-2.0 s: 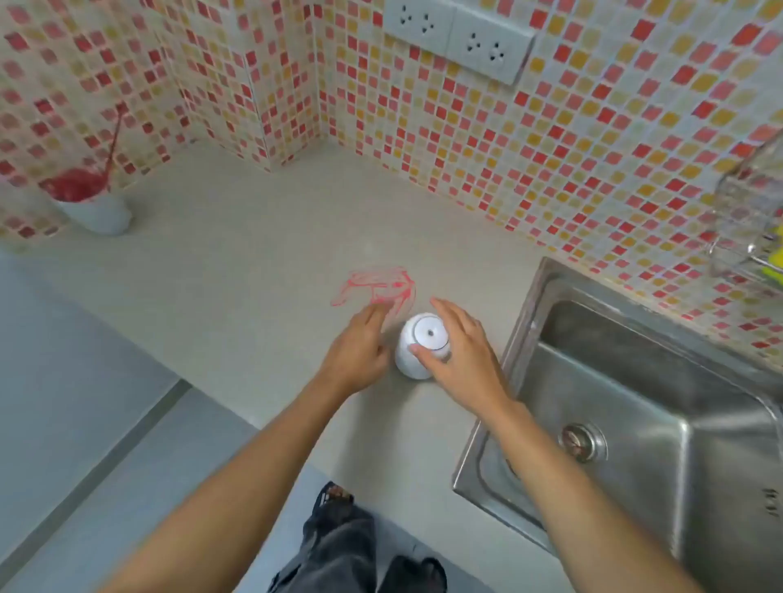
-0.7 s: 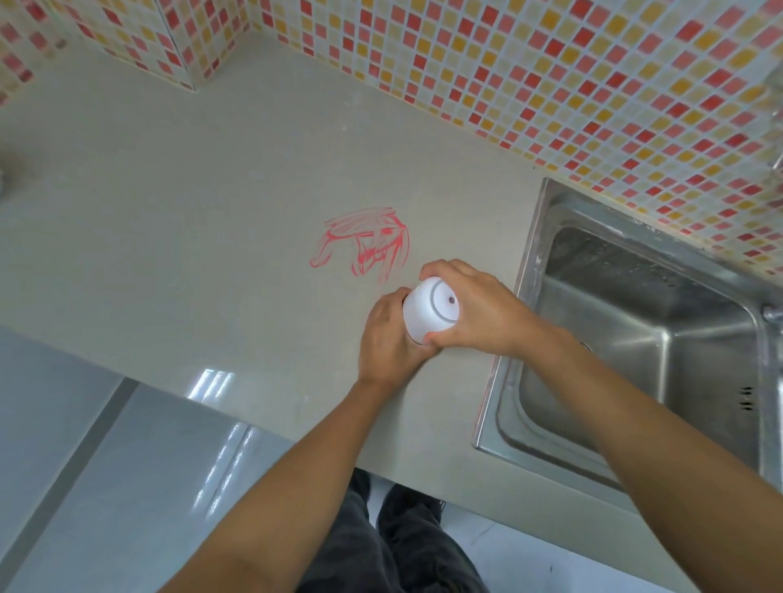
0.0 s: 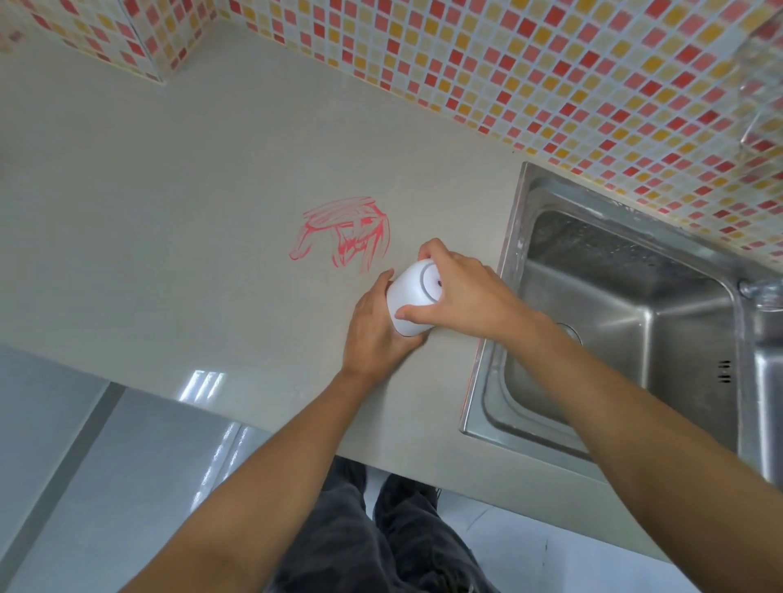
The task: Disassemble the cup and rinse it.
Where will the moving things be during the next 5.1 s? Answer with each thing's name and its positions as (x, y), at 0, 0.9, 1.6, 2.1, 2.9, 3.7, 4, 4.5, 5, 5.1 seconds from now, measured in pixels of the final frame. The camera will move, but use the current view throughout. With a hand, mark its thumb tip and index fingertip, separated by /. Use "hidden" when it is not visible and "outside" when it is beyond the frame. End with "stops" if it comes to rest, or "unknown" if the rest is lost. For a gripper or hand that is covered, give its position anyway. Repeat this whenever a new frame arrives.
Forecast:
white plastic outer cup: (415, 297) (433, 291) (489, 268) (471, 273) (459, 271) stops
clear plastic inner cup: hidden (401, 312) (420, 299) (412, 297) (589, 389) (607, 375) (613, 371) (637, 356) outside outside
left hand: (431, 327)/(390, 272) (436, 325)/(401, 280) (443, 323)/(407, 281) (442, 314)/(401, 274) (578, 415)/(581, 362) (573, 378)/(608, 351) (578, 378)/(623, 348) (616, 384)/(626, 332) (780, 356)/(782, 297) outside
right hand: (400, 312)/(422, 265) (443, 323)/(428, 251) (472, 301)/(501, 254) (448, 307)/(485, 260) (630, 434)/(651, 412) (640, 437)/(658, 413) (640, 437)/(656, 414) (678, 426)/(691, 403) outside outside

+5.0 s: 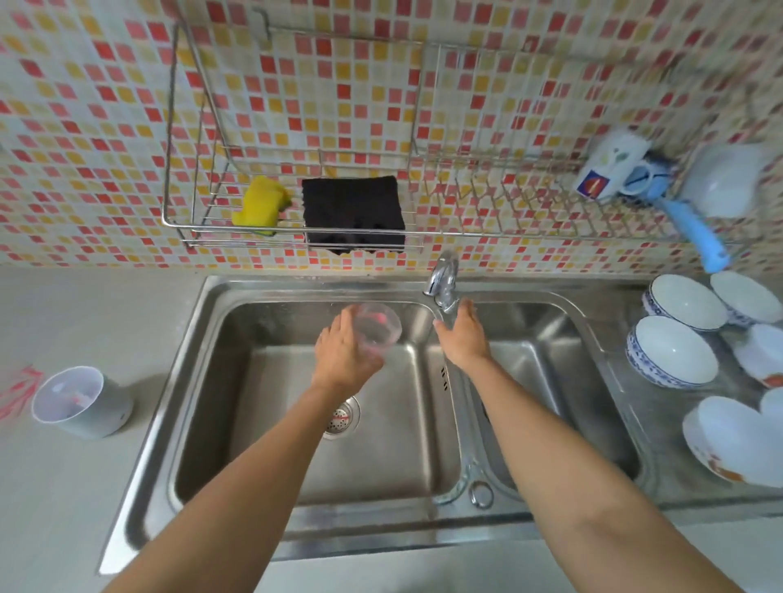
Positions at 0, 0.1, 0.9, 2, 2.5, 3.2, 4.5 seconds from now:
clear plastic inner cup: (374, 329) (382, 325) (412, 322) (408, 334) (386, 351) (369, 369) (336, 366)
left hand: (381, 357)/(361, 309) (390, 357)/(369, 308) (430, 351)/(404, 306) (424, 361)/(396, 316) (397, 379)/(378, 334) (368, 389)/(364, 345) (333, 390)/(330, 349)
right hand: (436, 320)/(469, 297) (435, 316)/(466, 293) (444, 329)/(428, 298) (449, 328)/(460, 310) (455, 380)/(455, 347) (459, 383)/(448, 359) (430, 385)/(438, 355)

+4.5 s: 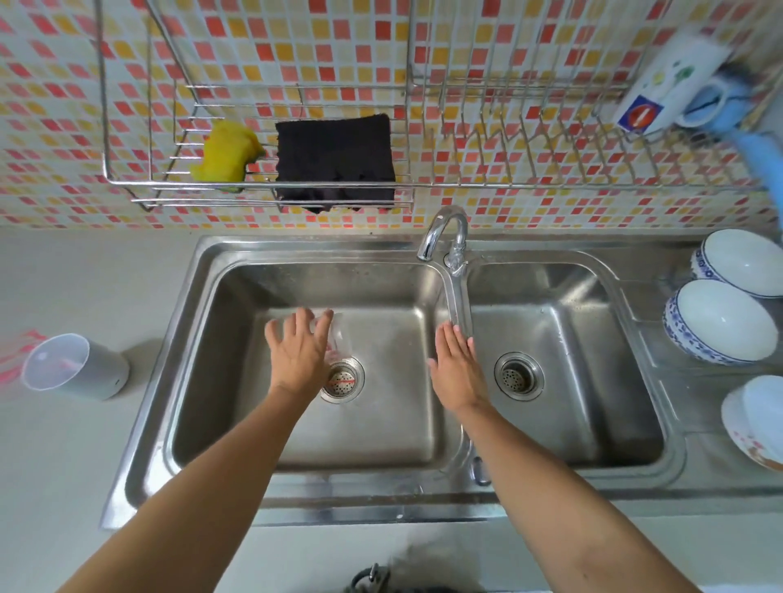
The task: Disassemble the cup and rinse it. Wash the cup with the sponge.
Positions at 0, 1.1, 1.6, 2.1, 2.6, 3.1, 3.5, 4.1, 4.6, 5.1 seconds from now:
clear plastic inner cup: (328, 336) (171, 254) (172, 269) (228, 275) (243, 279) (245, 282) (245, 288) (243, 279) (246, 287) (253, 296)
yellow sponge: (226, 154) (215, 155) (202, 110) (261, 277) (283, 281) (283, 282) (279, 287) (284, 315) (278, 318) (275, 313)
left hand: (325, 361)/(322, 319) (195, 282)/(132, 227) (181, 297)/(144, 240) (234, 306)/(211, 241) (244, 310)/(231, 241) (244, 313)/(239, 245) (246, 318)/(247, 245) (262, 316)/(248, 242) (255, 316)/(256, 249) (253, 325)/(263, 260)
right hand: (432, 357)/(443, 324) (183, 142)/(204, 111) (174, 118)/(176, 99) (263, 294)/(228, 272) (289, 301)/(255, 291) (292, 302)/(258, 297) (278, 303)/(264, 299) (264, 309)/(247, 299) (264, 314)/(242, 307) (274, 316)/(258, 314)

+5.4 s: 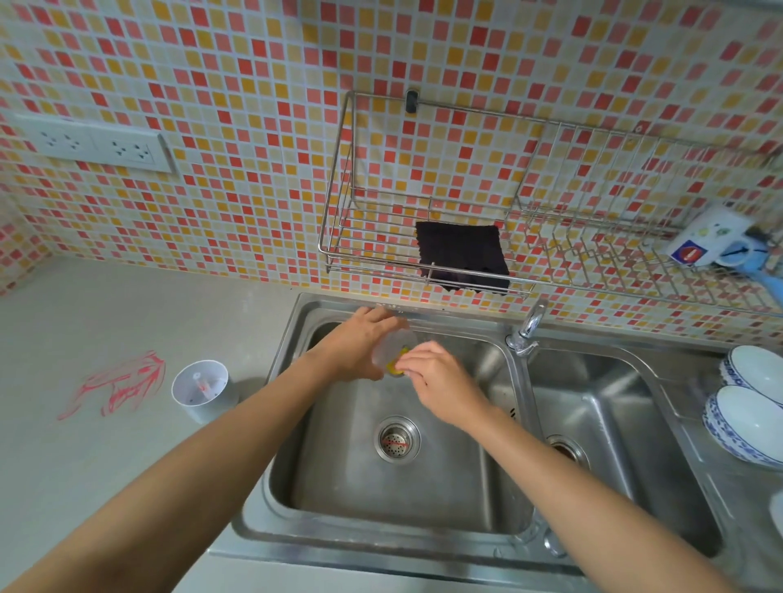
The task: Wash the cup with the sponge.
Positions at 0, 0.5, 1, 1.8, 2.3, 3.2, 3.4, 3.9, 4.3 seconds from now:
clear plastic inner cup: (393, 350) (394, 328) (391, 332) (386, 336) (394, 321) (395, 328) (393, 334) (388, 340) (392, 333)
yellow sponge: (399, 362) (406, 338) (397, 346) (399, 348) (407, 331) (400, 344) (412, 373) (415, 368) (408, 340)
left hand: (389, 371)/(407, 319) (406, 367)/(396, 298) (396, 356)/(397, 303) (388, 365)/(399, 310) (406, 360)/(400, 293) (401, 358)/(408, 304) (397, 365)/(407, 312) (389, 371)/(403, 316) (401, 364)/(403, 303)
right hand: (412, 373)/(397, 367) (413, 354)/(405, 344) (412, 351)/(394, 345) (415, 360)/(398, 352) (423, 343)/(410, 336) (408, 355)/(394, 343) (403, 359)/(390, 348) (413, 365)/(398, 354) (422, 357)/(406, 343)

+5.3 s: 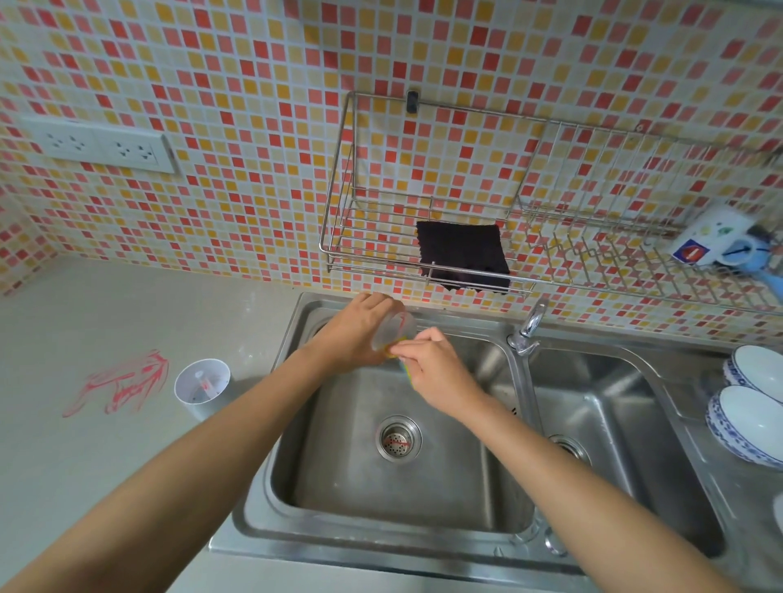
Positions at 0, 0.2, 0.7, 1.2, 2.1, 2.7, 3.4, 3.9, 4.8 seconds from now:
yellow sponge: (400, 355) (412, 330) (399, 345) (409, 335) (400, 338) (405, 339) (411, 339) (409, 364) (404, 335)
right hand: (408, 358)/(390, 348) (416, 353)/(406, 352) (406, 359)/(388, 355) (419, 356)/(407, 341) (401, 351)/(387, 345) (416, 354)/(399, 344) (423, 356)/(408, 345) (404, 354)/(388, 342) (415, 354)/(399, 346)

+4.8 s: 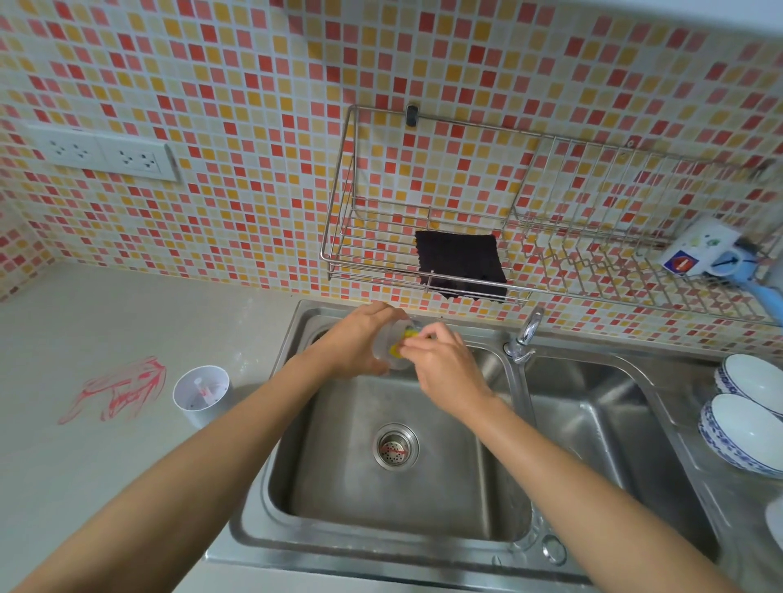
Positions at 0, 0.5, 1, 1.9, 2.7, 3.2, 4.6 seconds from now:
clear plastic inner cup: (393, 342) (390, 339) (386, 332) (383, 344) (381, 341) (381, 329) (361, 338)
yellow sponge: (403, 342) (406, 344) (405, 371) (402, 380) (392, 354) (397, 335) (381, 371)
left hand: (395, 369)/(407, 315) (394, 368)/(404, 309) (392, 366)/(391, 304) (390, 369)/(397, 317) (387, 367)/(394, 311) (393, 364)/(381, 303) (362, 367)/(366, 309)
right hand: (414, 361)/(397, 353) (420, 362)/(404, 350) (399, 359)/(384, 347) (391, 359)/(376, 355) (401, 369)/(385, 357) (405, 354)/(394, 344) (376, 357)/(362, 351)

